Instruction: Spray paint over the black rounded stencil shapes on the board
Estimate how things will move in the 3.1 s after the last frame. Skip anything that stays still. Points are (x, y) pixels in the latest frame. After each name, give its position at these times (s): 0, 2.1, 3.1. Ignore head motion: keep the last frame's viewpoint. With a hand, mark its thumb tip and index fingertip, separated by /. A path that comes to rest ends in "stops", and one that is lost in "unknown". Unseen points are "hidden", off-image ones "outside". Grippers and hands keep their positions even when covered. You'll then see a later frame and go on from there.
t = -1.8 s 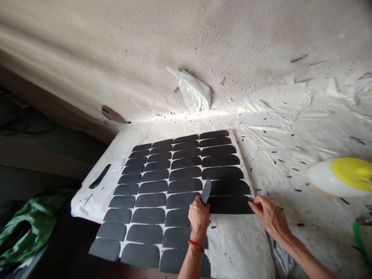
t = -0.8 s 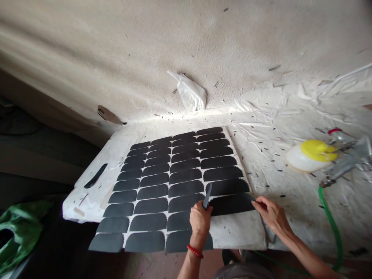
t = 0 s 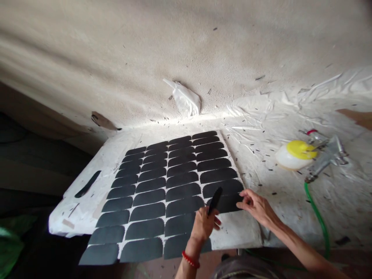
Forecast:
stack of black rounded pieces: (215, 200) (219, 238) (217, 229)
left hand: (216, 210)/(216, 216) (225, 262)/(224, 256) (214, 248)/(207, 236)
right hand: (239, 203)/(241, 198) (259, 240)/(260, 241) (263, 239)/(269, 242)

